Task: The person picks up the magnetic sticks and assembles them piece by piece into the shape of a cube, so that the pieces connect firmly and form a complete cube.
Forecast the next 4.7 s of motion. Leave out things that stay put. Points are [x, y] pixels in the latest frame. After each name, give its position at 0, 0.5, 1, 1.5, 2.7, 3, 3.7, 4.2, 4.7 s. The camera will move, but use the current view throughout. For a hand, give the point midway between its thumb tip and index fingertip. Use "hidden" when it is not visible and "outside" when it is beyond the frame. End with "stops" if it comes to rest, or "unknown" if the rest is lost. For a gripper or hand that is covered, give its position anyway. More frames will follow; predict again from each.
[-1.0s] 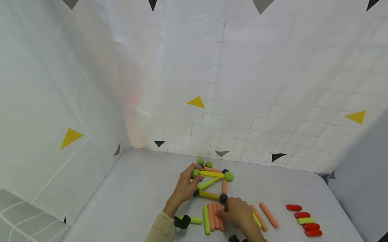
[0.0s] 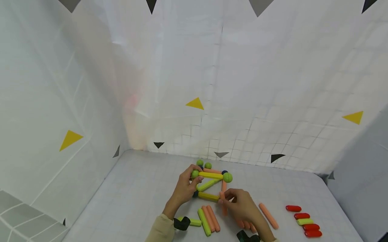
long pink magnetic stick: [223, 202] [225, 189] stops
short red magnetic stick: [293, 208] [293, 208] [293, 208] [293, 208] [293, 208] [293, 208] [281, 189] [239, 193] [205, 188]
left hand: [207, 175] [206, 174] [207, 174] [207, 174] [203, 171] stops
right hand: [224, 200] [229, 187] [228, 189] [227, 191] [270, 206] [295, 207] [283, 192] [242, 193] [209, 189]

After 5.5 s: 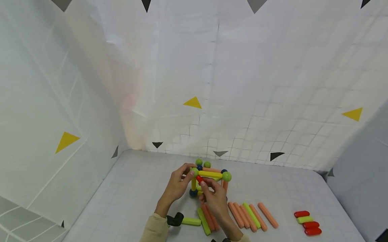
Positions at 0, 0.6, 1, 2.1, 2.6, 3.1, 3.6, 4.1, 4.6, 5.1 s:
long pink magnetic stick: [268, 215] [268, 215] [267, 215] [223, 196] [213, 195] [212, 195] [211, 195] [209, 198] [209, 202] [213, 198]
right hand: [205, 179] [225, 187] [268, 206] [225, 195] [214, 194] [213, 195] [213, 194] [209, 193] [214, 200] [217, 201]

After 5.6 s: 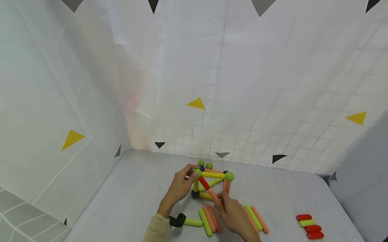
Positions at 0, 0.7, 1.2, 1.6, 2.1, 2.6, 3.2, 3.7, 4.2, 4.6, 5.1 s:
long pink magnetic stick: [227, 188] [226, 183] [226, 183] [226, 182] [225, 186] [227, 191] [226, 193] [226, 194] [227, 194] [226, 194] [221, 194]
long pink magnetic stick: [215, 197] [212, 191] [212, 190] [213, 190] [215, 191] [215, 192] [215, 192] [215, 192] [216, 192] [215, 192] [211, 189]
left hand: [203, 171] [203, 171] [203, 171] [203, 171] [203, 172] [203, 172] [205, 174] [206, 174] [206, 174] [203, 184] [197, 184]
right hand: [219, 202] [214, 190] [213, 188] [220, 187] [224, 192] [224, 197] [225, 198] [225, 198] [226, 199] [225, 202] [222, 202]

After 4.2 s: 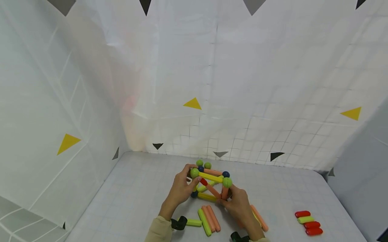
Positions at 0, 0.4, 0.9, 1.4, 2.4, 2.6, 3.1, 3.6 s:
magnetic stick-and-ball frame: [210, 185] [210, 185] [210, 182] [205, 179] stops
long pink magnetic stick: [225, 193] [224, 193] [219, 193] [202, 189] hidden hidden hidden [191, 186]
short red magnetic stick: [203, 182] [202, 180] [200, 176] [193, 167] hidden hidden hidden hidden
long pink magnetic stick: [214, 192] [214, 192] [210, 189] [197, 182] hidden hidden hidden hidden
green magnetic ball: [207, 165] [207, 165] [207, 165] [207, 165] [207, 165] [207, 165] [237, 176] [233, 170]
left hand: [204, 173] [201, 183] [196, 184] [191, 176] [204, 171] [201, 171] [200, 173] [199, 174]
right hand: [224, 198] [224, 201] [220, 201] [210, 195] [222, 191] [223, 189] [241, 176] [240, 170]

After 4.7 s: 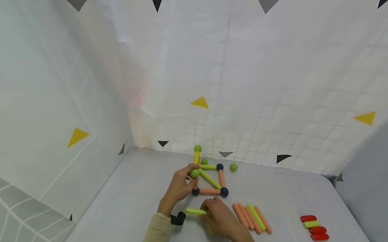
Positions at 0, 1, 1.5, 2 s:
long lime magnetic stick: [197, 212] [210, 175] stops
right hand: [204, 215] [219, 175] [223, 166] [218, 157]

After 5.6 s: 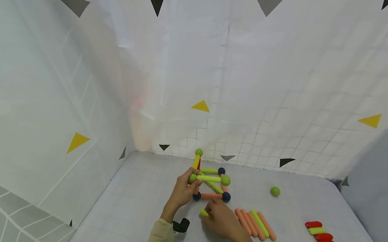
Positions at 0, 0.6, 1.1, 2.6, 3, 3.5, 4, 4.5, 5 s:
long lime magnetic stick: [205, 213] [224, 192] [226, 188] stops
long pink magnetic stick: [219, 221] [219, 221] [219, 221] [224, 214] [216, 209] [203, 199] [201, 196] stops
right hand: [208, 216] [227, 188] [229, 186] [232, 213] [223, 204] [211, 193] [211, 189] [211, 186] [245, 194]

